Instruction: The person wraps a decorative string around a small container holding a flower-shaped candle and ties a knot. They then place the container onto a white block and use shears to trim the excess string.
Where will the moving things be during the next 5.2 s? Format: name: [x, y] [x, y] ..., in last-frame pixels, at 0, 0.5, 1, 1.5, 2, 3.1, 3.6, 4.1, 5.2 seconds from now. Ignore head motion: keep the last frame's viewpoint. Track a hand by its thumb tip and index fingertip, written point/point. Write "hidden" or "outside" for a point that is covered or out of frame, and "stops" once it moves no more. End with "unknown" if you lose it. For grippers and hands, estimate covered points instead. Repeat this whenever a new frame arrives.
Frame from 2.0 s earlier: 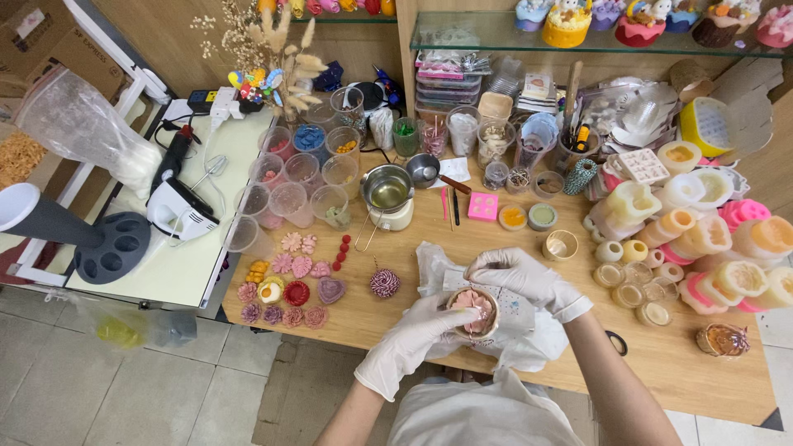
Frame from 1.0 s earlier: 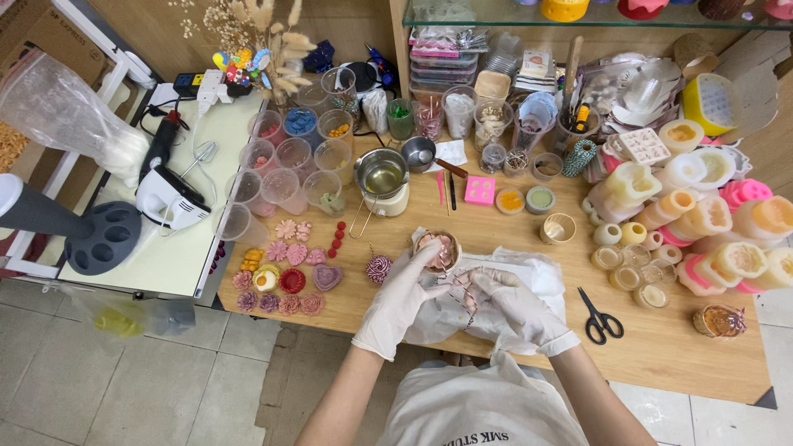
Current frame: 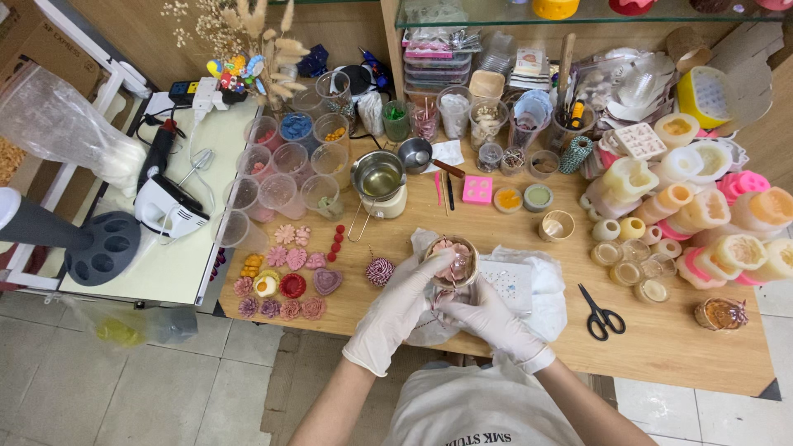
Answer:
small round container with pink flower candle: [451, 263] [448, 272] [448, 284] [447, 284] [455, 286] [474, 295] [486, 293] [490, 287] [493, 287]
length of red-and-white twine: [442, 297] [441, 305] [475, 286] [483, 311] [484, 287] [494, 318] [504, 316] [512, 317] [512, 316]
left hand: [446, 254]/[457, 248] [441, 263]/[450, 261] [442, 276]/[450, 277] [441, 276]/[449, 276] [455, 279]/[464, 283] [444, 272]/[455, 284] [460, 283]/[463, 296] [473, 282]/[474, 281] [471, 274]/[461, 270]
right hand: [444, 307]/[445, 271] [458, 288]/[451, 274] [486, 287]/[474, 287] [470, 270]/[467, 286] [465, 296]/[473, 288] [488, 291]/[487, 293] [499, 290]/[498, 293] [497, 289]/[502, 287] [504, 287]/[509, 260]

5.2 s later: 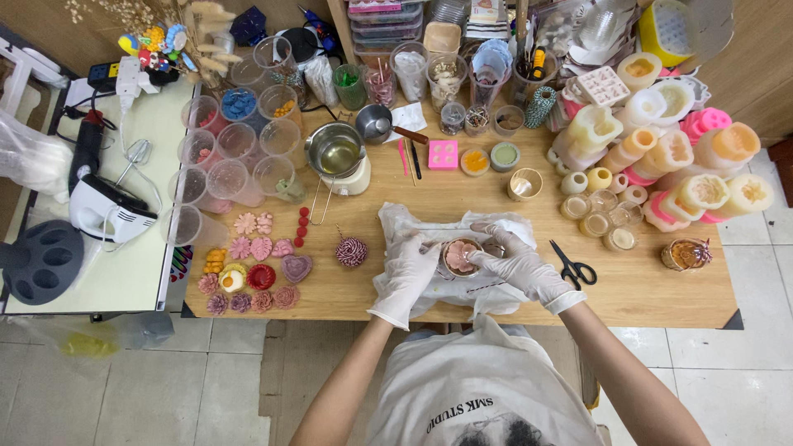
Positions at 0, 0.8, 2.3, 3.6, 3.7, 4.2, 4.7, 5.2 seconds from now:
small round container with pink flower candle: [461, 256] [460, 255] [413, 214] [460, 240] [459, 240] [462, 229] [457, 263] [418, 220]
length of red-and-white twine: [482, 284] [482, 255] [468, 244] [501, 230] [498, 230] [485, 265] [471, 213] [458, 209]
left hand: [439, 245]/[428, 242] [443, 253]/[440, 247] [439, 239]/[404, 189] [456, 260]/[472, 218] [457, 259]/[471, 217] [456, 220]/[470, 204] [463, 279]/[472, 244] [409, 200]/[435, 205]
right hand: [471, 257]/[475, 227] [471, 257]/[472, 238] [512, 232]/[515, 223] [540, 159]/[538, 159] [540, 161]/[540, 162] [505, 216]/[500, 218] [493, 165]/[493, 168] [499, 216]/[491, 213]

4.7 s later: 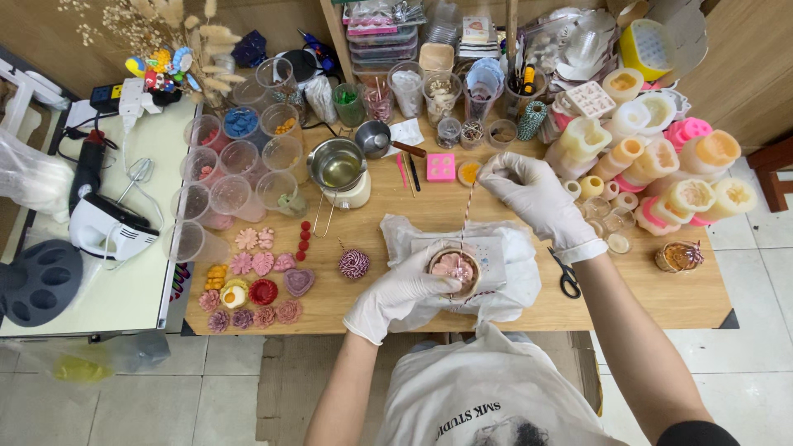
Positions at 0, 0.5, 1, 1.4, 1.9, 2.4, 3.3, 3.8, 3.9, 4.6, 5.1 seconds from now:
small round container with pink flower candle: [454, 271] [415, 230] [337, 167] [339, 170] [299, 193] [305, 234] [282, 279] [289, 284] [296, 287] [320, 290] [397, 267]
length of red-and-white twine: [466, 223] [453, 219] [398, 213] [379, 218] [394, 220] [411, 233] [387, 266] [393, 264] [398, 264] [430, 253] [442, 267]
left hand: [460, 286]/[468, 253] [407, 210]/[431, 215] [318, 142]/[343, 146] [321, 146]/[343, 151] [291, 174]/[305, 176] [318, 225]/[307, 214] [295, 278]/[286, 261] [306, 290]/[293, 272] [314, 296]/[297, 273] [336, 290]/[328, 277] [410, 275]/[408, 251]
right hand: [485, 177]/[485, 180] [493, 226]/[485, 224] [467, 268]/[466, 258] [417, 283]/[411, 269] [474, 264]/[468, 258] [508, 245]/[500, 238] [483, 277]/[492, 273] [501, 260]/[501, 255] [508, 245]/[506, 238] [555, 217]/[555, 203] [446, 276]/[438, 246]

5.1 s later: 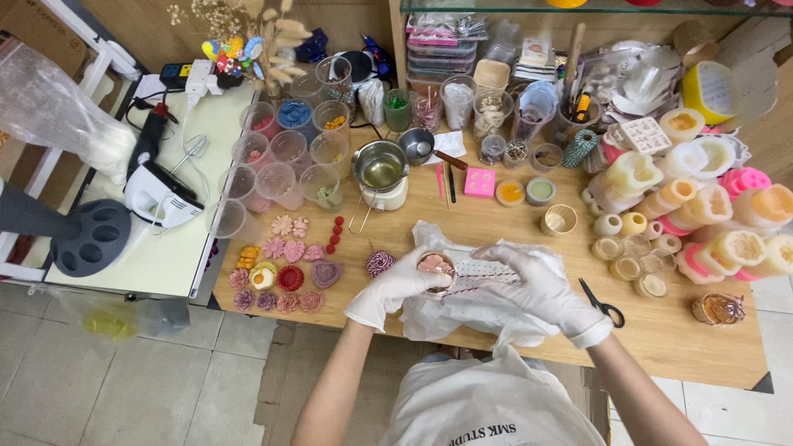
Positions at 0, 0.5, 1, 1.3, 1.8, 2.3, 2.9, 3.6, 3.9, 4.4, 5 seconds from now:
small round container with pink flower candle: [435, 271] [467, 278] [485, 293] [478, 281] [458, 263] [453, 252] [458, 240] [474, 250] [473, 244] [502, 276] [488, 262]
length of red-and-white twine: [481, 278] [504, 273] [488, 268] [484, 257] [481, 283] [471, 281] [475, 275] [486, 279] [490, 279] [512, 303] [489, 299]
left hand: [448, 281]/[447, 258] [478, 283]/[476, 264] [489, 302]/[490, 271] [481, 293]/[480, 253] [462, 270]/[463, 249] [456, 252]/[460, 240] [460, 243]/[461, 226] [471, 249]/[476, 230] [470, 245]/[475, 229] [506, 282]/[513, 264] [492, 264]/[490, 252]
right hand: [485, 286]/[481, 256] [497, 279]/[493, 269] [494, 270]/[486, 256] [482, 261]/[479, 258] [481, 278]/[477, 268] [469, 292]/[465, 287] [471, 294]/[467, 288] [496, 285]/[489, 283] [510, 285]/[503, 287] [496, 289]/[490, 276] [488, 316]/[480, 305]

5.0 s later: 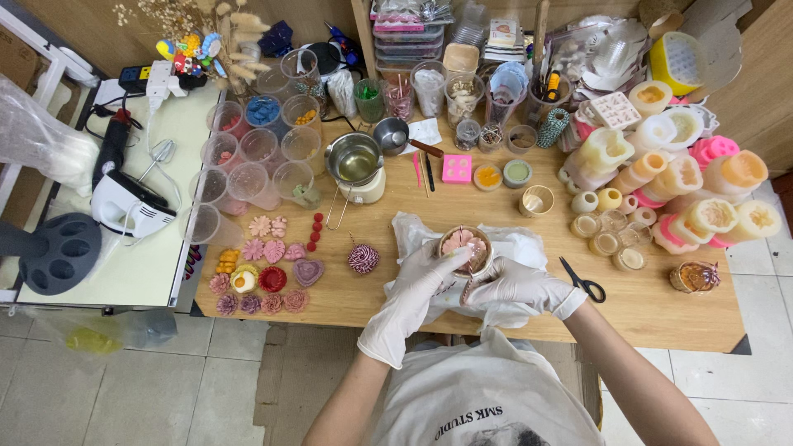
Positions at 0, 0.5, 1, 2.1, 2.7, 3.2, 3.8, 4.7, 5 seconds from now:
small round container with pink flower candle: [463, 251] [473, 282] [486, 313] [450, 242] [447, 257] [465, 274] [472, 261] stops
length of red-and-white twine: [468, 287] [483, 257] [475, 283] [455, 267] [470, 275] [493, 306] [441, 258] [434, 267] [440, 267]
left hand: [467, 254]/[466, 240] [478, 285]/[478, 270] [485, 326]/[465, 284] [447, 242]/[454, 232] [446, 259]/[450, 246] [472, 284]/[462, 268] [401, 256]/[406, 253] [391, 250]/[402, 252] [419, 258]/[410, 247]
right hand: [469, 304]/[462, 294] [484, 290]/[473, 275] [482, 281]/[481, 274] [474, 271]/[478, 255] [473, 264]/[465, 258] [472, 268]/[475, 277] [483, 254]/[489, 266] [469, 255]/[494, 255] [499, 256]/[503, 245]

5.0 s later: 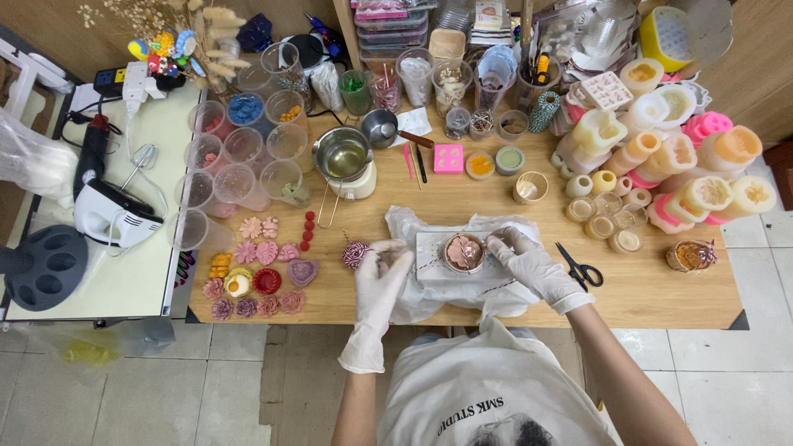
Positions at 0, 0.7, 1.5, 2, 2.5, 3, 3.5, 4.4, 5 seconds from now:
length of red-and-white twine: [434, 263] [449, 261] [476, 267] [450, 263] [452, 261] [462, 253] stops
left hand: [412, 256]/[403, 244] [455, 272]/[442, 242] [460, 274]/[450, 232] [427, 276]/[422, 232] [400, 263]/[404, 221] [375, 267]/[377, 230] [388, 282]/[382, 303] [384, 289]/[390, 291] [372, 292]/[389, 307]
right hand: [493, 247]/[497, 235] [464, 267]/[453, 244] [475, 273]/[460, 233] [493, 256]/[479, 225] [493, 259]/[473, 215] [531, 220]/[522, 218] [527, 232]/[523, 225] [544, 234]/[539, 223] [550, 232]/[544, 220]

